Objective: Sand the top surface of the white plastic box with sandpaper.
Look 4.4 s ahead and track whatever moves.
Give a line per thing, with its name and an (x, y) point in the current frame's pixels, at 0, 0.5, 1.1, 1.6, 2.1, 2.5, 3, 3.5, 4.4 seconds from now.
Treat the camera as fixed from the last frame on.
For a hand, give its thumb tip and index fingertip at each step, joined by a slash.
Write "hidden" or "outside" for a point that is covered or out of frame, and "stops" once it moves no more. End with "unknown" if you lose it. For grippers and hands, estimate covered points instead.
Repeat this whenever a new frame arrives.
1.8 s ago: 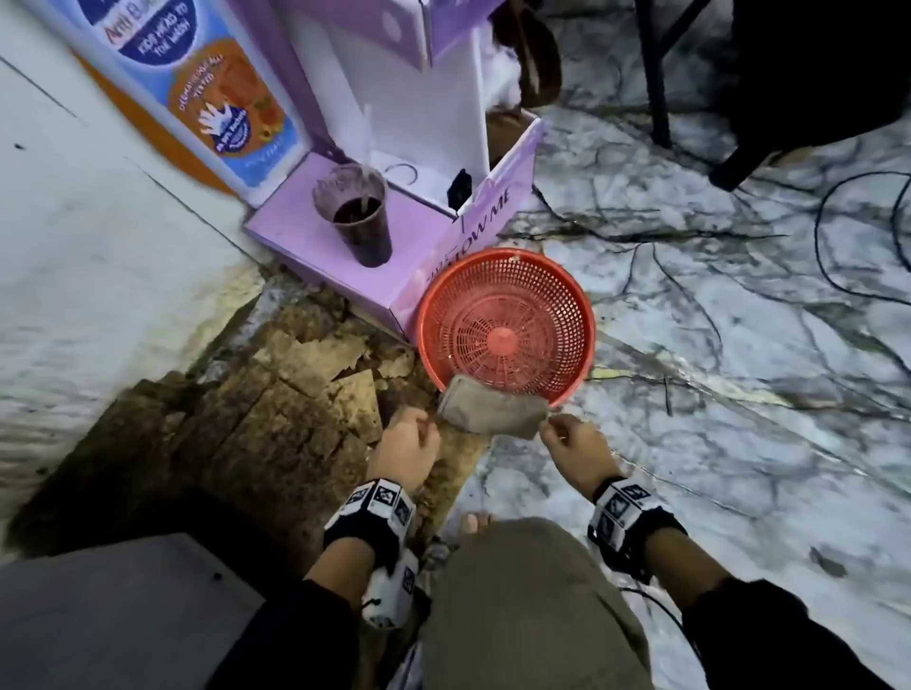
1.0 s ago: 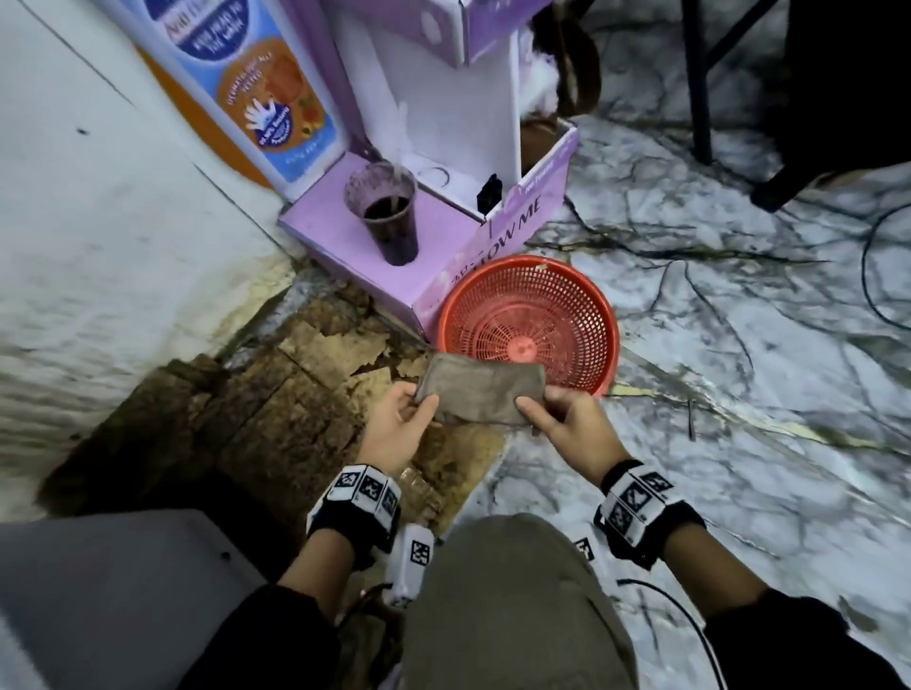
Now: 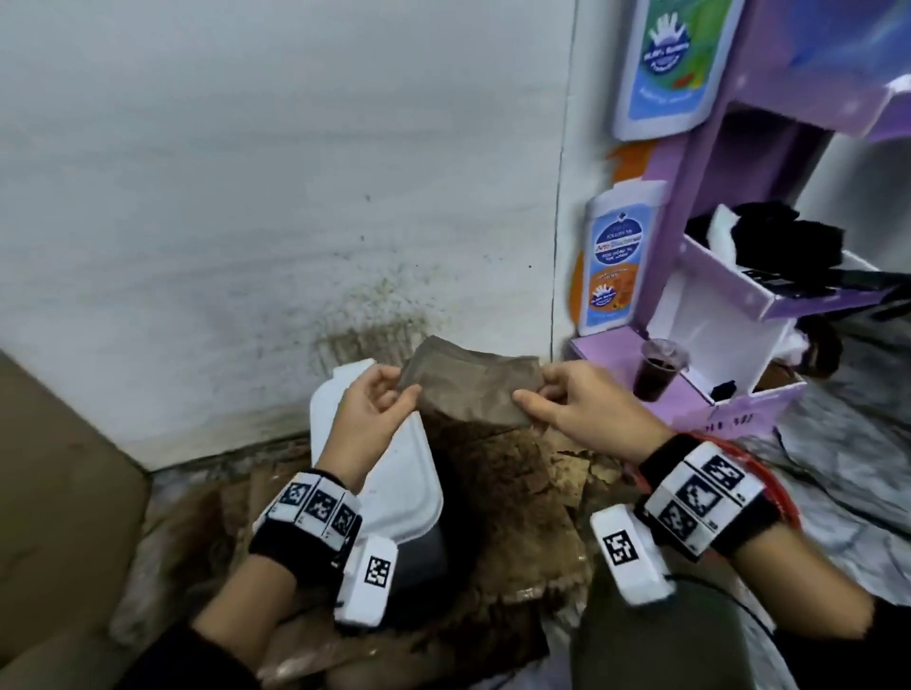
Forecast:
grey-brown folded sandpaper: (471, 384) (387, 457) (377, 472) (384, 451) (386, 454) (383, 433) (391, 461) (382, 423) (386, 451)
left hand: (416, 389)/(407, 382) (350, 444)/(349, 431) (350, 442)/(349, 420) (362, 541)/(305, 461) (368, 544)/(295, 463) stops
right hand: (517, 393)/(537, 410) (410, 489)/(436, 509) (398, 474)/(429, 511) (366, 472)/(374, 431) (376, 479)/(380, 437) (369, 446)/(374, 406) (382, 486)/(387, 441) (370, 433)/(378, 396) (378, 470)/(403, 422)

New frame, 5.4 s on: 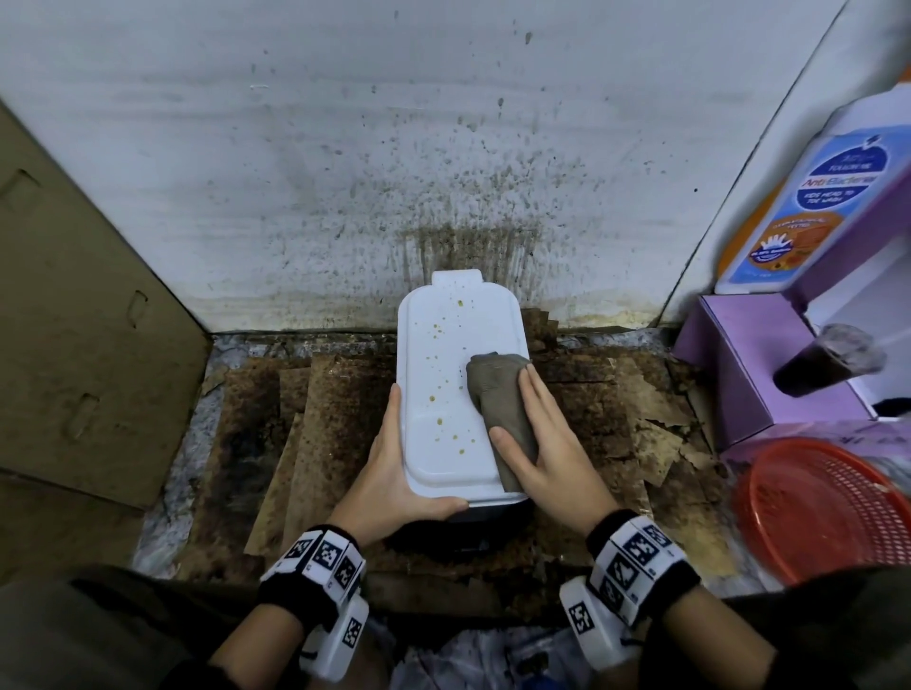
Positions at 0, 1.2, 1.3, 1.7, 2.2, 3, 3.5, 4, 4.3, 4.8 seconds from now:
grey-brown folded sandpaper: (503, 405) (502, 402) (502, 402) (502, 399) (505, 362) (511, 411) (492, 345) (499, 407) (493, 407) (484, 313)
right hand: (495, 432)/(524, 368) (483, 433)/(533, 367) (484, 430)/(535, 367) (500, 425)/(533, 365) (507, 375)/(525, 333) (516, 435)/(530, 381) (489, 360)/(515, 318) (492, 436)/(530, 379) (493, 446)/(497, 384) (480, 332)/(493, 288)

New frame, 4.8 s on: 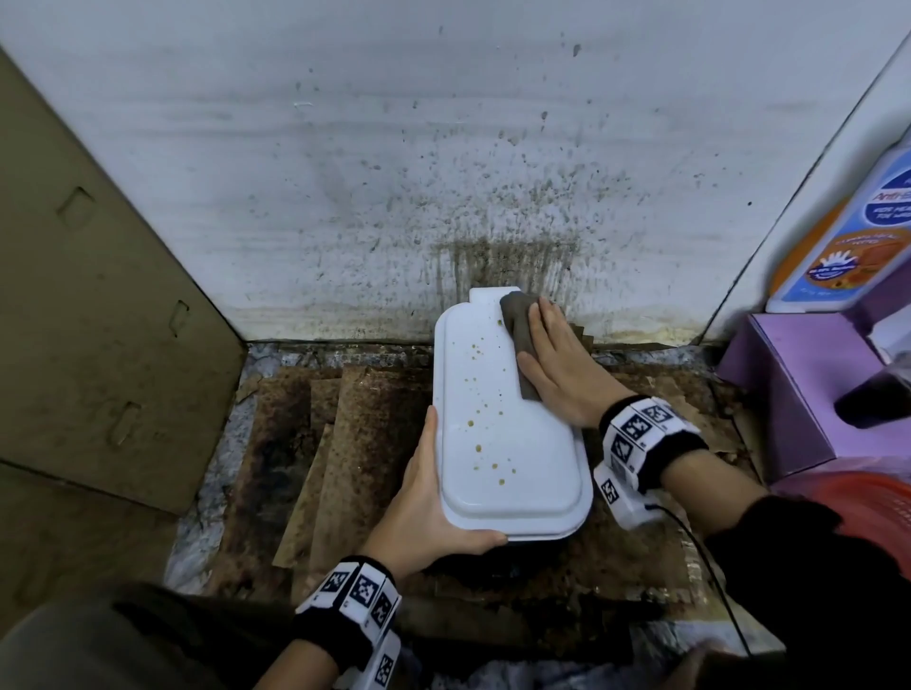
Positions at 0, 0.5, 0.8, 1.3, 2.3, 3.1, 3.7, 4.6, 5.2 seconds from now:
grey-brown folded sandpaper: (524, 334) (516, 320) (533, 376) (545, 456) (479, 427) (491, 431) (487, 408) (484, 414) (487, 462)
left hand: (504, 533)/(428, 406) (504, 537)/(427, 408) (508, 541)/(429, 407) (510, 540)/(428, 406) (494, 539)/(436, 408) (520, 461)/(490, 401) (507, 425)/(466, 358) (504, 434)/(462, 364) (508, 493)/(464, 413)
right hand: (520, 355)/(534, 308) (515, 333)/(518, 290) (529, 404)/(534, 351) (540, 496)/(545, 431) (445, 457)/(459, 398) (548, 468)/(566, 411) stops

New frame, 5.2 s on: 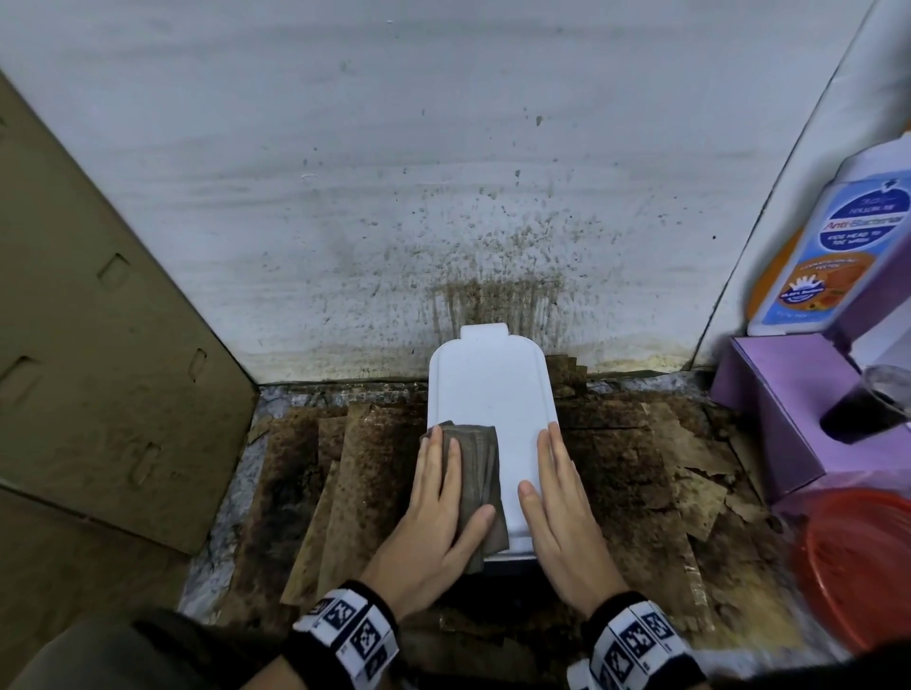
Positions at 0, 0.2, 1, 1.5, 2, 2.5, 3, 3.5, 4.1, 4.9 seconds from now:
grey-brown folded sandpaper: (473, 481) (470, 432) (472, 352) (465, 417) (471, 484) (468, 434) (471, 498) (471, 468) (466, 482) (475, 477)
left hand: (491, 508)/(451, 437) (486, 447)/(453, 395) (480, 357)/(477, 347) (482, 433)/(461, 381) (492, 509)/(463, 438) (485, 454)/(455, 390) (488, 523)/(451, 450) (489, 485)/(459, 423) (479, 525)/(467, 444) (517, 530)/(488, 453)
right hand: (526, 483)/(545, 430) (525, 483)/(545, 429) (521, 484)/(543, 427) (520, 485)/(544, 430) (527, 490)/(547, 431) (522, 488)/(545, 429) (526, 490)/(546, 434) (541, 479)/(543, 433) (582, 458)/(545, 430) (558, 472)/(546, 432)

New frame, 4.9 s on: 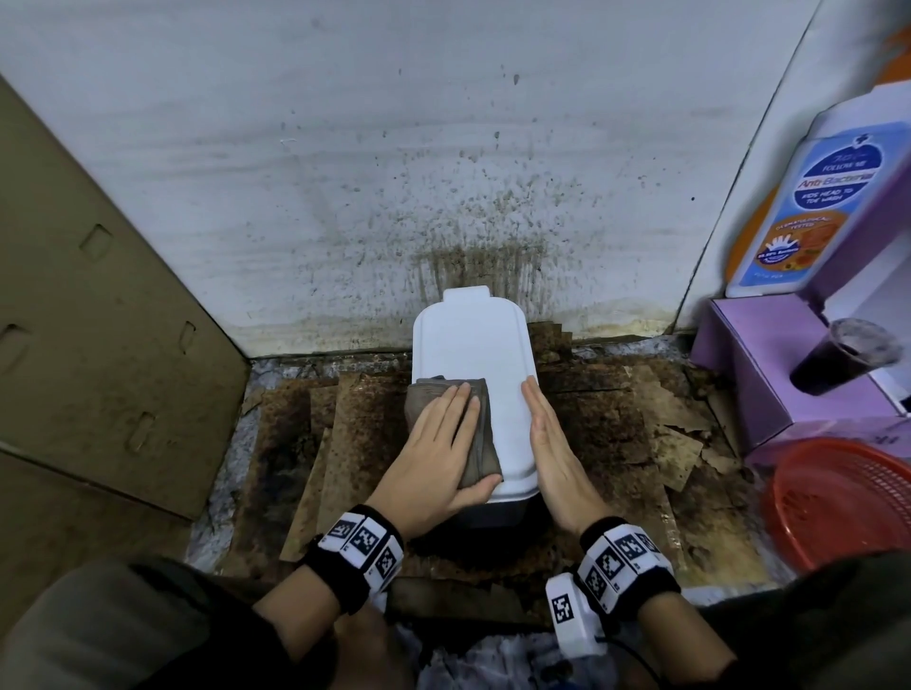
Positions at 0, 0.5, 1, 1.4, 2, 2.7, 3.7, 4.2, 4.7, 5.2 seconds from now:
grey-brown folded sandpaper: (457, 427) (475, 420) (457, 407) (457, 362) (454, 330) (449, 410) (458, 394) (497, 419) (494, 403) (520, 405)
left hand: (496, 474)/(469, 406) (495, 444)/(494, 392) (460, 413)/(445, 382) (471, 382)/(453, 338) (462, 348)/(448, 307) (461, 431)/(436, 379) (481, 415)/(455, 377) (495, 416)/(483, 383) (443, 443)/(436, 405) (438, 442)/(436, 395)
right hand: (533, 417)/(523, 383) (535, 416)/(523, 382) (531, 419)/(523, 382) (528, 420)/(522, 381) (524, 423)/(522, 381) (520, 426)/(525, 383) (530, 422)/(531, 381) (537, 400)/(554, 363) (457, 434)/(472, 391) (497, 426)/(539, 379)

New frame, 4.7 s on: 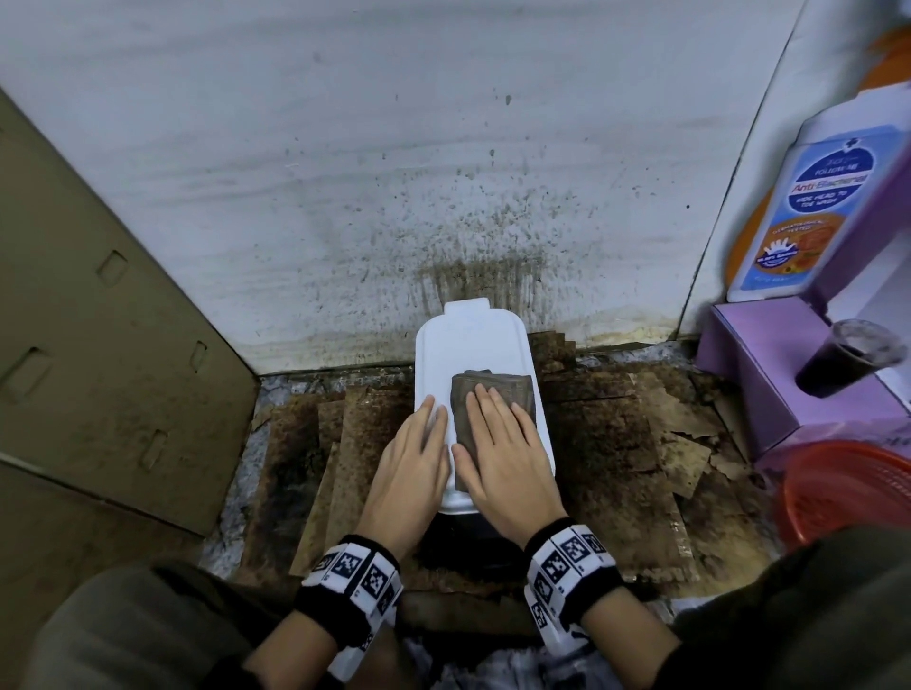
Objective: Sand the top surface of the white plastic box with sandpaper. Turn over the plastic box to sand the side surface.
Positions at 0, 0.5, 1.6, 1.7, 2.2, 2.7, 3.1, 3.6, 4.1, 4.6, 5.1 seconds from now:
grey-brown folded sandpaper: (494, 413) (520, 414) (496, 415) (485, 418) (432, 421) (429, 354) (417, 392) (424, 365) (422, 455) (406, 436) (386, 452)
white lidded plastic box: (480, 411) (473, 412) (422, 419) (413, 420) (407, 417) (399, 415) (394, 415) (391, 415) (402, 415) (403, 420) (399, 425)
left hand: (445, 453)/(439, 416) (440, 452)/(438, 406) (439, 425)/(423, 388) (432, 420)/(414, 385) (403, 409)/(393, 377) (402, 410)/(390, 373) (392, 412)/(383, 376) (394, 407)/(389, 371) (393, 408)/(391, 375) (382, 411)/(374, 380) (347, 421)/(334, 388)
right hand: (458, 443)/(473, 401) (497, 435)/(539, 387) (491, 422)/(483, 402) (483, 425)/(475, 403) (429, 439)/(444, 393) (417, 342)/(431, 314) (414, 395)/(424, 361) (427, 363)/(431, 339) (422, 466)/(438, 427) (404, 456)/(422, 415) (391, 465)/(404, 427)

